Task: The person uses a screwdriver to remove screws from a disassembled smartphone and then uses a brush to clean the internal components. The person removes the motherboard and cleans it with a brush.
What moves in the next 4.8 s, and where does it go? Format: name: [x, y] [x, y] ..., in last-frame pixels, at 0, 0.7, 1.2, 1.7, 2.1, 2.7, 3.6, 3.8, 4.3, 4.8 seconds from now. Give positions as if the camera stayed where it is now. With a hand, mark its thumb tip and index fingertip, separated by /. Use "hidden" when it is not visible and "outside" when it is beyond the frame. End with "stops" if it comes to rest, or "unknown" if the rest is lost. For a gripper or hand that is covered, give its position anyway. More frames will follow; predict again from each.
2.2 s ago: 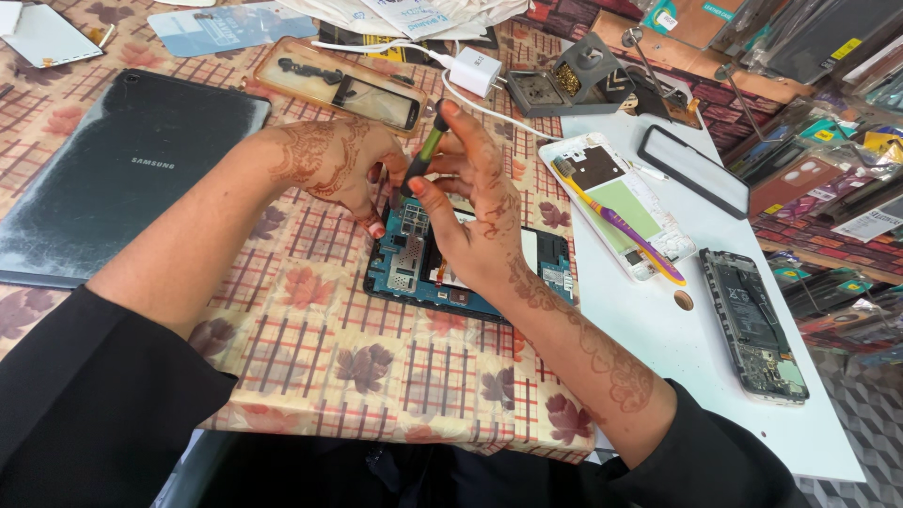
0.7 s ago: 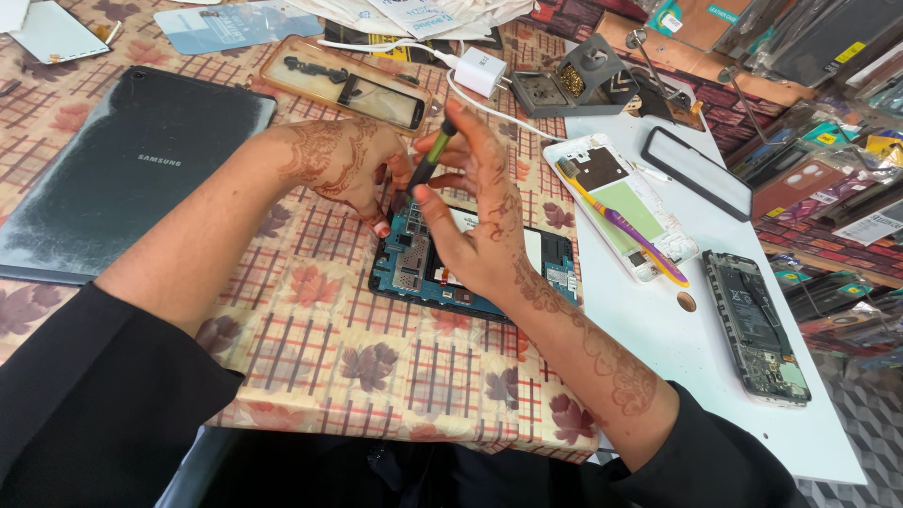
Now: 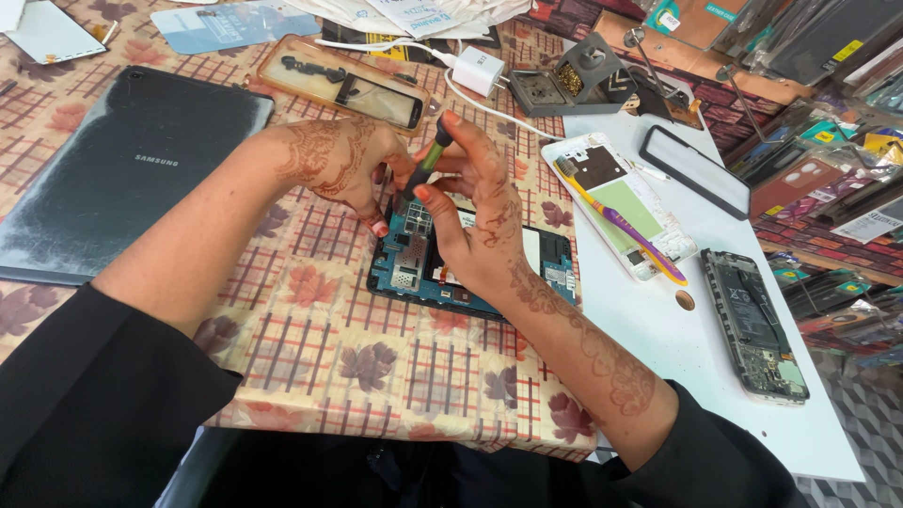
black and green screwdriver: [423, 171] [419, 170] [421, 174] [428, 171] [450, 163] [452, 161] [440, 180] [428, 189] [417, 193] [399, 201]
left hand: [377, 237]/[390, 188] [376, 239]/[386, 194] [378, 240]/[392, 194] [378, 237]/[391, 188] [384, 221]/[395, 204] [386, 209]/[396, 196] [378, 201]/[395, 192] [366, 184]/[374, 172] [345, 183]/[343, 165] [351, 189]/[341, 163]
right hand: [415, 187]/[451, 120] [412, 202]/[445, 129] [410, 198]/[439, 130] [422, 190]/[451, 126] [449, 179]/[496, 124] [452, 180]/[503, 123] [437, 196]/[487, 120] [428, 206]/[469, 123] [419, 210]/[455, 132] [396, 226]/[407, 159]

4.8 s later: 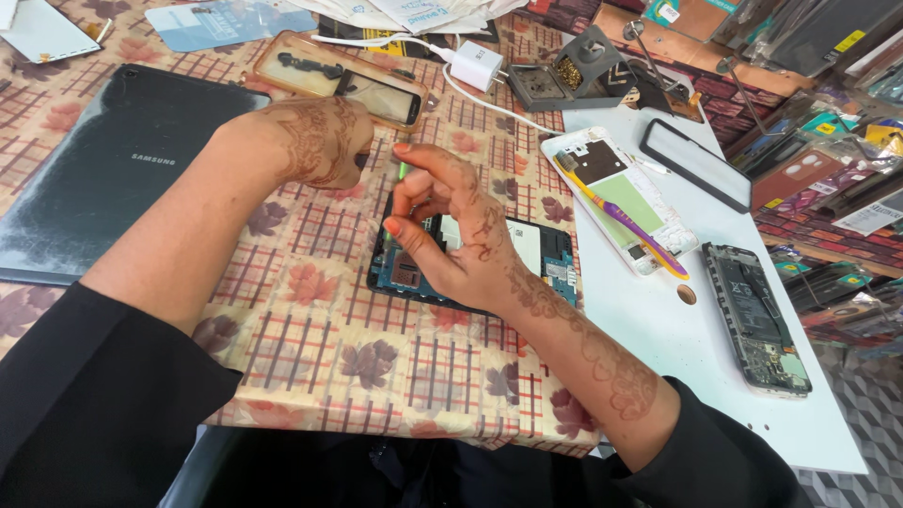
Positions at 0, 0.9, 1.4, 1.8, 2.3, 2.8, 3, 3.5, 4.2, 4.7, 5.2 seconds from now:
black and green screwdriver: [397, 198] [377, 211] [440, 141] [444, 168] [432, 170] [418, 186] [414, 189] [395, 203] [406, 202] stops
left hand: [348, 186]/[337, 160] [335, 169]/[331, 154] [342, 192]/[344, 143] [360, 154]/[352, 121] [347, 135]/[353, 123] [355, 162]/[353, 130] [358, 157]/[355, 132] [357, 181]/[360, 156] [389, 224]/[408, 183] [384, 218]/[400, 184] [385, 219]/[379, 192]
right hand: [394, 224]/[404, 156] [390, 221]/[379, 201] [466, 152]/[470, 138] [482, 151]/[502, 118] [422, 187]/[462, 108] [403, 218]/[455, 114] [403, 218]/[450, 118] [384, 236]/[411, 148] [397, 233]/[428, 146] [398, 217]/[436, 134] [403, 223]/[429, 145]

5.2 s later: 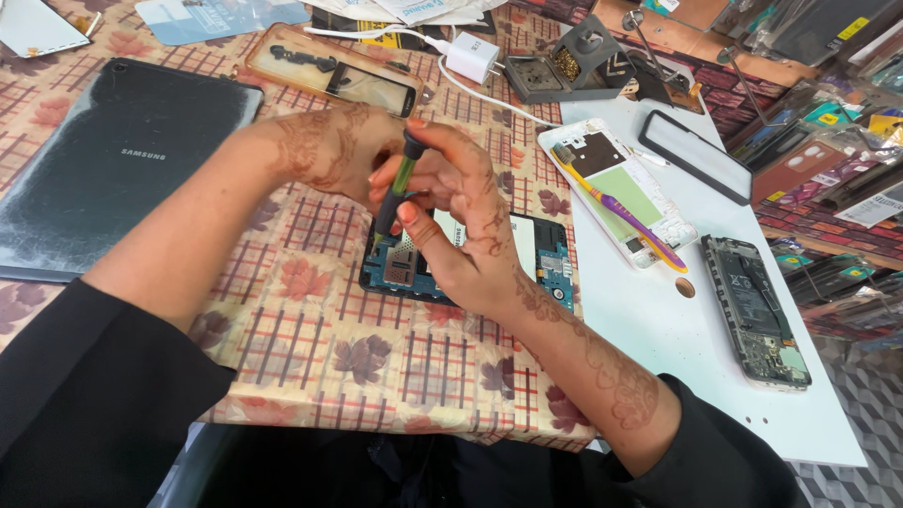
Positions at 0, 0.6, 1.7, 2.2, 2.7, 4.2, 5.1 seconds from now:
left hand: [379, 213]/[373, 185] [364, 245]/[364, 212] [357, 222]/[372, 211] [351, 179]/[353, 157] [353, 159]/[358, 138] [363, 169]/[345, 145] [361, 162]/[348, 145]
right hand: [395, 216]/[419, 136] [406, 207]/[432, 135] [407, 209]/[444, 134] [405, 213]/[434, 138] [403, 218]/[431, 155] [385, 233]/[429, 141] [388, 243]/[417, 161]

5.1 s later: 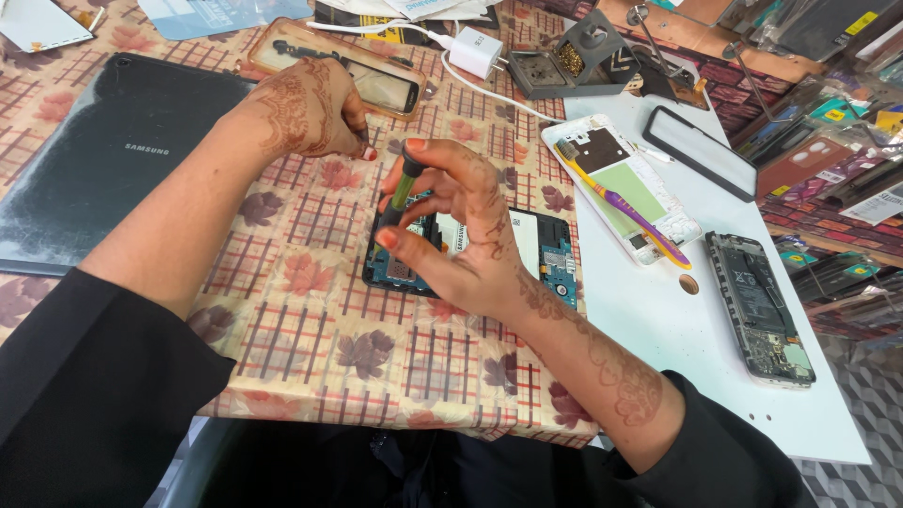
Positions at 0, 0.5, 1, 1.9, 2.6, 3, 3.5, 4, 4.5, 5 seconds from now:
black and green screwdriver: [397, 205] [396, 203] [397, 197] [399, 193] [393, 195] [399, 194] [407, 193] [416, 181] [506, 124] [533, 129]
left hand: [364, 158]/[351, 142] [360, 156]/[371, 138] [372, 195]/[385, 189] [364, 255]/[371, 241] [361, 255]/[369, 251] [357, 259]/[369, 249] [355, 271]/[356, 247] [359, 261]/[363, 256] [352, 146]/[359, 122] [391, 224]/[408, 159]
right hand: [390, 240]/[419, 157] [386, 232]/[411, 146] [393, 222]/[425, 135] [403, 218]/[422, 137] [384, 230]/[422, 134] [397, 220]/[429, 133] [406, 214]/[441, 127] [416, 198]/[461, 107] [504, 138]/[519, 58] [539, 146]/[552, 55]

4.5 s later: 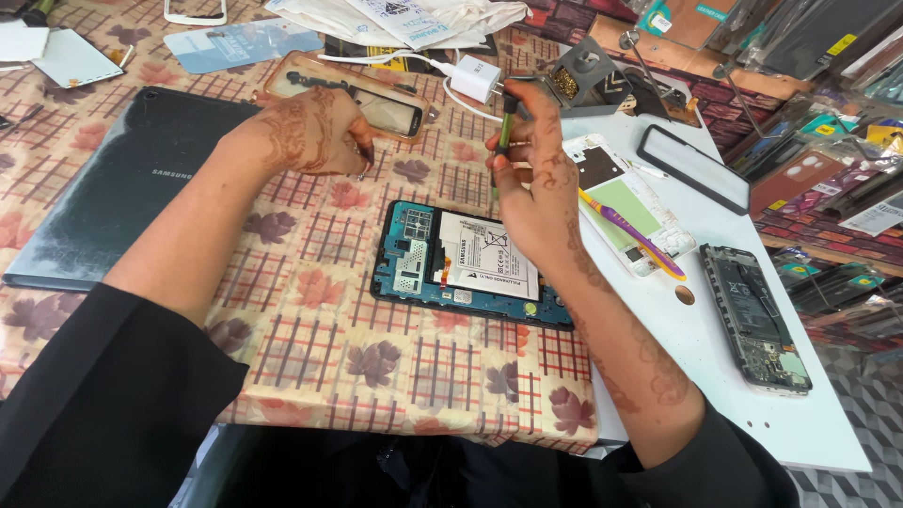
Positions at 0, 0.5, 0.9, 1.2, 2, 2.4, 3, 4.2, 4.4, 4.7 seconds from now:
black and green screwdriver: [502, 147] [529, 151] [552, 176] [538, 177] [528, 181] [548, 174] [550, 170] [521, 162] [514, 178] [494, 217]
left hand: [358, 170]/[365, 147] [395, 243]/[411, 181] [408, 219]/[414, 177] [423, 212]/[428, 185] [393, 253]/[431, 197] [406, 208]/[427, 178] [403, 184]/[416, 168] [438, 251]/[455, 188] [443, 253]/[458, 197] [441, 251]/[455, 190]
right hand: [502, 160]/[513, 87] [535, 166]/[545, 82] [554, 179]/[543, 149] [543, 165]/[542, 147] [517, 224]/[532, 178] [522, 206]/[548, 167] [523, 181]/[547, 166] [501, 165]/[526, 152] [507, 178]/[522, 163] [487, 240]/[487, 213]

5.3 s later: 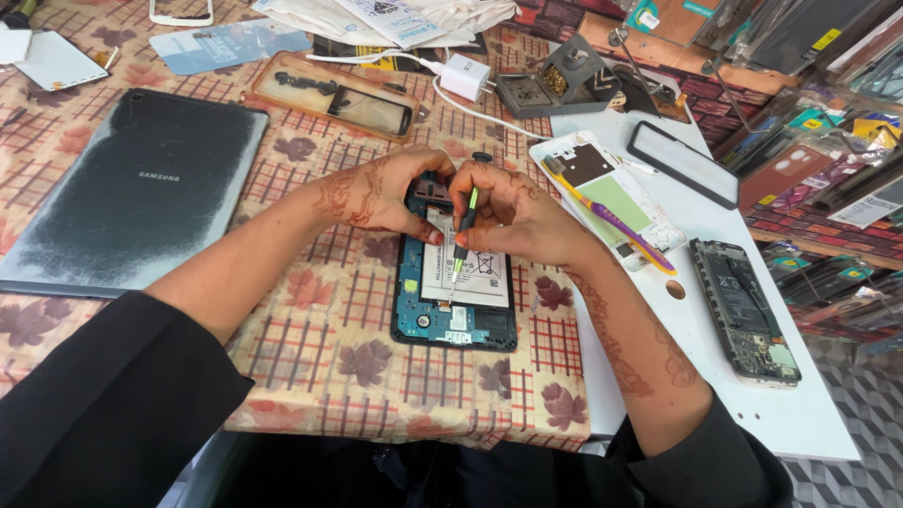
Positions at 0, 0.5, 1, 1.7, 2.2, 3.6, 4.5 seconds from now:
black and green screwdriver: [467, 222] [463, 215] [511, 154] [496, 143] [496, 143] [415, 226] [426, 225]
left hand: [432, 245]/[452, 186] [431, 243]/[442, 192] [432, 241]/[439, 174] [435, 236]/[436, 157] [434, 203]/[432, 153] [416, 221]/[434, 160] [410, 201]/[429, 148]
right hand: [454, 245]/[459, 214] [460, 236]/[446, 189] [512, 131]/[528, 109] [501, 129]/[542, 80] [500, 131]/[543, 80] [412, 227]/[402, 156] [415, 226]/[416, 152]

